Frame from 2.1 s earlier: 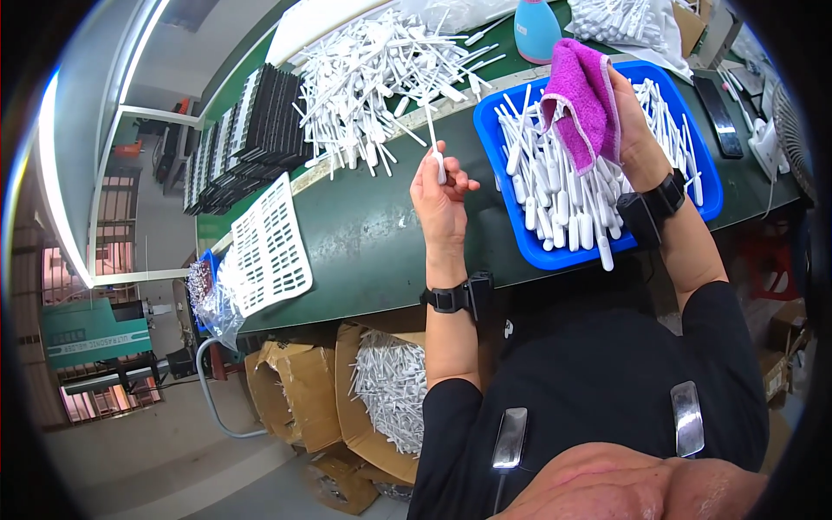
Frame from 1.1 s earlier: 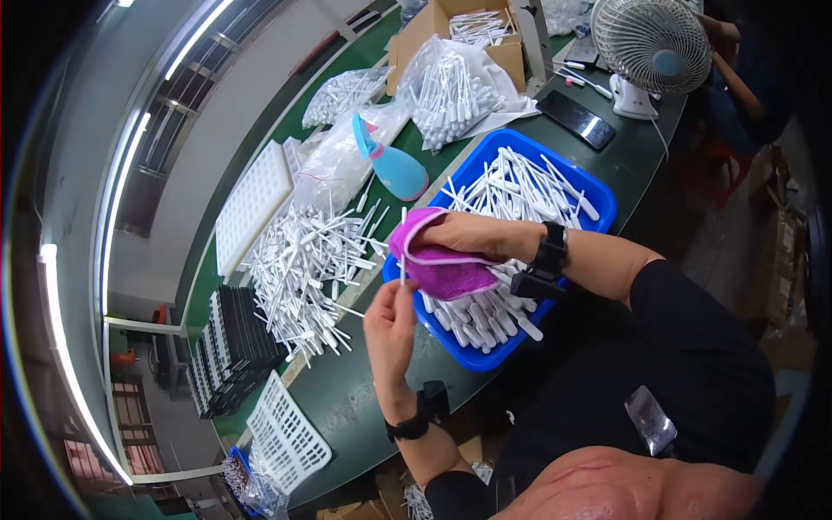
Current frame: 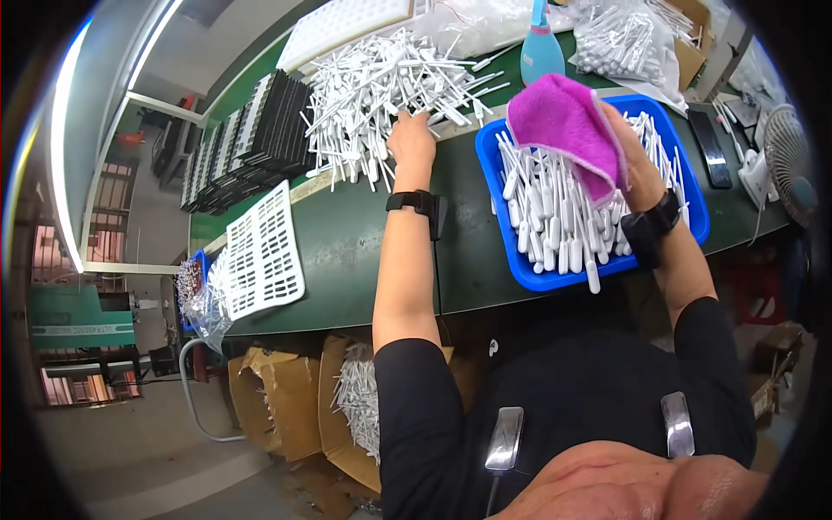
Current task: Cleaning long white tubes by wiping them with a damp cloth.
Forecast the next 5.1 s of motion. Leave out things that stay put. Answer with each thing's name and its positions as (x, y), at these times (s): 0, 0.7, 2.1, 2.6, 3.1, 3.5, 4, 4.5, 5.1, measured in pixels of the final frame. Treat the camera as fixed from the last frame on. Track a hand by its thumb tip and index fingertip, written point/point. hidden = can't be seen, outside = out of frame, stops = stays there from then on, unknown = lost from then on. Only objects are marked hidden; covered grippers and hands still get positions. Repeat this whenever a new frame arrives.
purple cloth: (566, 127) (563, 143) (562, 138) (573, 119) (552, 122) (543, 123) (518, 210) (540, 140) (573, 123)
long white tube: hidden hidden (437, 144) (578, 180) (570, 176) (550, 137) (483, 161) (495, 137) hidden
left hand: (424, 121)/(421, 117) (440, 135)/(429, 137) (447, 164)/(450, 169) (581, 201)/(588, 212) (576, 204)/(565, 208) (562, 189)/(562, 204) (454, 136)/(479, 153) (419, 121)/(451, 130) (439, 151)/(427, 147)
right hand: (589, 94)/(561, 96) (576, 106)/(548, 112) (576, 108)/(544, 109) (592, 93)/(569, 93) (577, 97)/(547, 95) (563, 117)/(534, 114) (517, 178)/(495, 177) (550, 146)/(534, 126) (609, 90)/(582, 85)

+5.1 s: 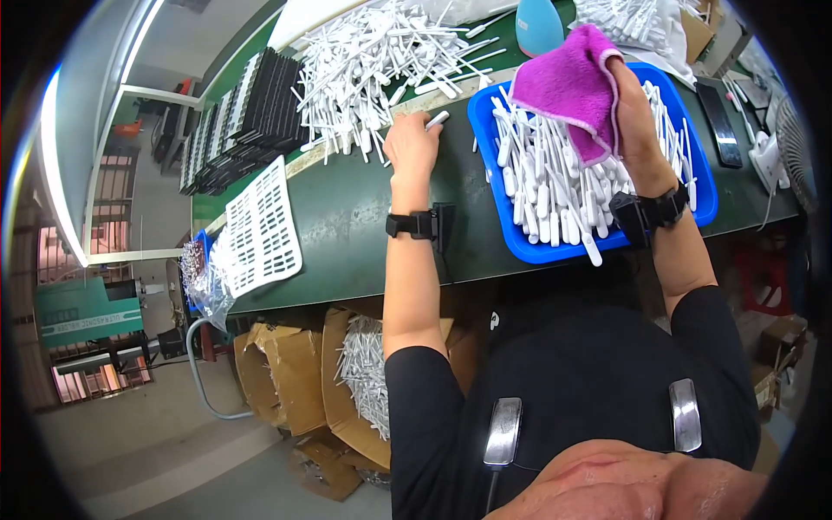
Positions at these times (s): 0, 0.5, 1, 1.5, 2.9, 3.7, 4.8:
purple cloth: (572, 91) (574, 94) (575, 87) (594, 94) (611, 87) (582, 103) (574, 107)
long white tube: (424, 131) (432, 118) (448, 101) (601, 148) hidden hidden hidden
long white tube: hidden hidden hidden hidden hidden (374, 112) (412, 123)
left hand: (433, 121)/(422, 117) (398, 126)/(408, 128) (417, 117)/(429, 117) (584, 152)/(586, 169) (504, 87)/(503, 101) (383, 117)/(383, 105) (418, 140)/(428, 139)
right hand: (610, 57)/(581, 51) (604, 58)/(576, 53) (597, 61)/(567, 57) (603, 64)/(579, 60) (649, 49)/(619, 36) (606, 58)/(575, 54) (600, 60)/(572, 58)

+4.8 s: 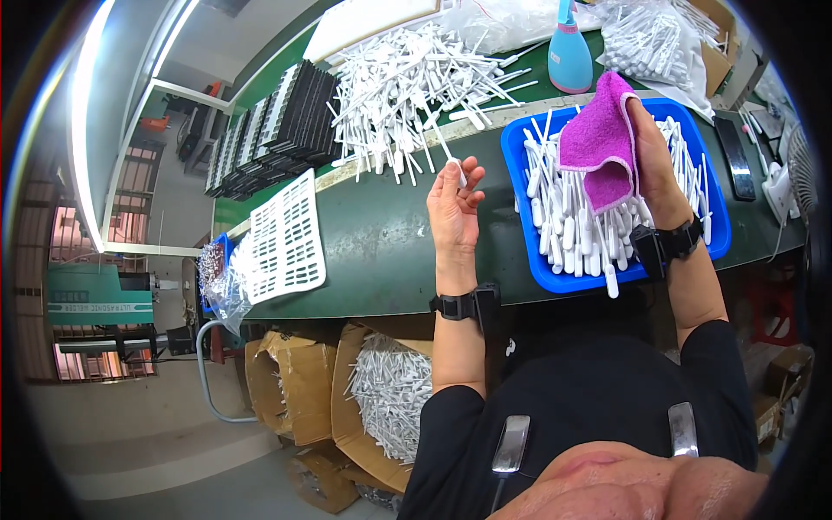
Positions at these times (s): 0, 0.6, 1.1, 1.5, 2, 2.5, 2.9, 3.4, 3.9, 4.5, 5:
purple cloth: (601, 140) (555, 140) (590, 139) (574, 186) (635, 125) (623, 129) (613, 132) (612, 128) (595, 130) (576, 142) (574, 166)
long white tube: (446, 148) (570, 101) (592, 92) (509, 146) hidden hidden hidden hidden hidden hidden hidden
long white tube: hidden hidden hidden hidden hidden (450, 124) (467, 134) (463, 148) (603, 140) (578, 95) (522, 142)
left hand: (452, 166)/(461, 165) (574, 160)/(579, 162) (583, 196)/(586, 212) (450, 119)/(481, 130) (484, 109)/(486, 101) (457, 149)/(451, 148) (468, 161)/(480, 152) (460, 164)/(471, 159) (604, 170)/(599, 179) (586, 178)/(587, 196) (475, 114)/(501, 123)
right hand: (627, 95)/(601, 92) (589, 124)/(568, 120) (597, 121)/(575, 111) (568, 162)/(546, 155) (652, 90)/(625, 80) unknown

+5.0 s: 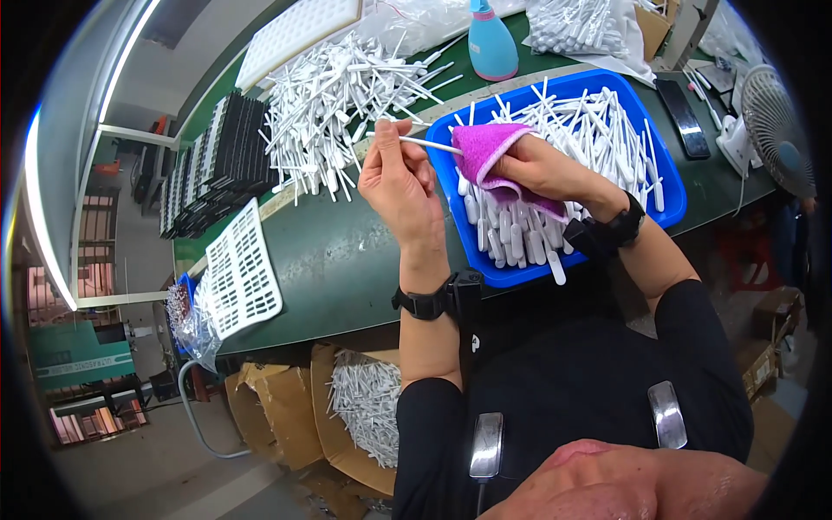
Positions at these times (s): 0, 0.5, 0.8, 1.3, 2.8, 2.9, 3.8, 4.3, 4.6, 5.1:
purple cloth: (497, 159) (566, 91) (540, 106) (543, 106) (515, 125) (496, 135) (534, 99) (545, 102) (532, 109) (533, 110)
long white tube: hidden hidden hidden (380, 139) (520, 168) (512, 161) (444, 131) hidden hidden hidden
left hand: (381, 128)/(410, 130) (455, 113)/(471, 123) (382, 128)/(383, 124) (391, 158)/(393, 155) (528, 183)/(539, 202) (524, 178)/(534, 196) (381, 137)/(401, 136) (333, 160)/(328, 166) (346, 181)/(339, 187) (353, 184)/(353, 186)
right hand: (483, 165)/(462, 154) (579, 82)/(552, 67) (557, 75)/(525, 72) (559, 78)/(529, 78) (510, 121)/(491, 136) (506, 120)/(487, 133) (524, 114)/(510, 86) (561, 85)/(543, 71) (541, 93)/(521, 85) (535, 97)/(516, 89)

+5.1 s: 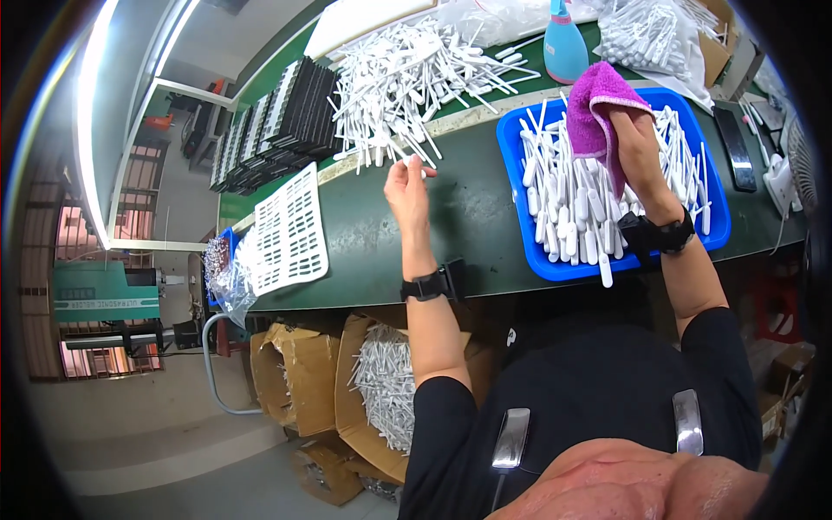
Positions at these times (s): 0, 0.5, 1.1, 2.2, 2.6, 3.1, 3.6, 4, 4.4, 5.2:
purple cloth: (602, 114) (585, 119) (564, 126) (551, 180) (602, 125) (613, 124) (602, 126) (599, 124) (596, 125) (606, 120)
long white tube: (397, 147) (457, 131) (535, 104) (495, 144) (524, 138) hidden hidden hidden hidden hidden
long white tube: hidden hidden hidden hidden hidden hidden (441, 130) (467, 128) (464, 128) (603, 168)
left hand: (419, 160)/(418, 162) (460, 159)/(469, 150) (541, 143)/(551, 142) (462, 120)/(486, 127) (470, 116)/(489, 122) (425, 118)/(410, 129) (441, 154)/(449, 149) (475, 149)/(485, 138) (469, 156)/(483, 154) (599, 179)/(606, 181)

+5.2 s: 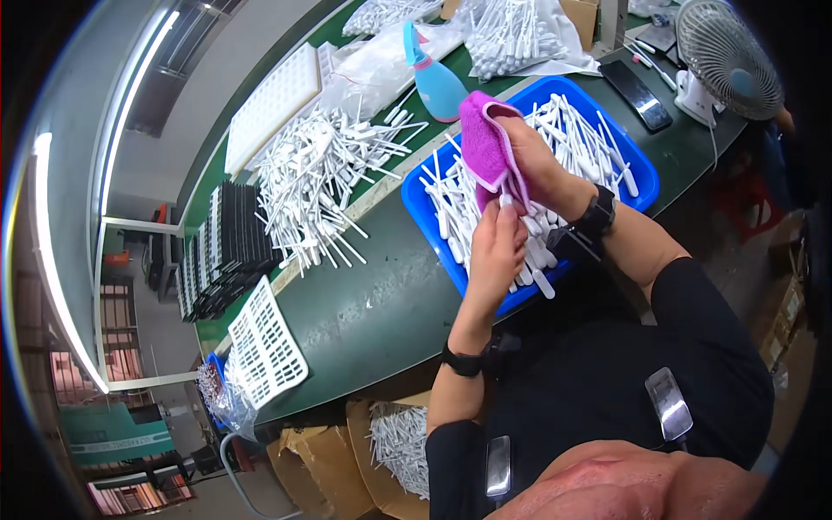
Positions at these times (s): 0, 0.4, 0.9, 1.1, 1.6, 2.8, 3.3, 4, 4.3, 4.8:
purple cloth: (490, 146) (458, 185) (460, 225) (465, 206) (545, 116) (483, 162) (481, 166) (478, 158) (459, 170) (464, 164)
long white tube: (504, 192) (434, 137) (399, 211) (397, 207) hidden hidden hidden hidden hidden hidden
long white tube: hidden hidden hidden hidden hidden (350, 230) (358, 228) (369, 221) (457, 131) (475, 189)
left hand: (503, 205)/(513, 201) (465, 210)/(488, 226) (350, 204)/(376, 200) (339, 213)/(361, 205) (464, 149)/(476, 154) (357, 228)/(357, 222) (373, 238)/(365, 227) (380, 231)/(376, 221) (472, 191)/(474, 191) (482, 205)/(500, 211)
right hand: (482, 118)/(462, 132) (458, 154)/(441, 166) (444, 216)/(426, 221) (451, 200)/(430, 197) (563, 85)/(527, 73) (480, 124)/(456, 135) (475, 128)/(457, 148) (481, 124)/(460, 135) (470, 155)/(455, 170) (465, 134)/(450, 147)

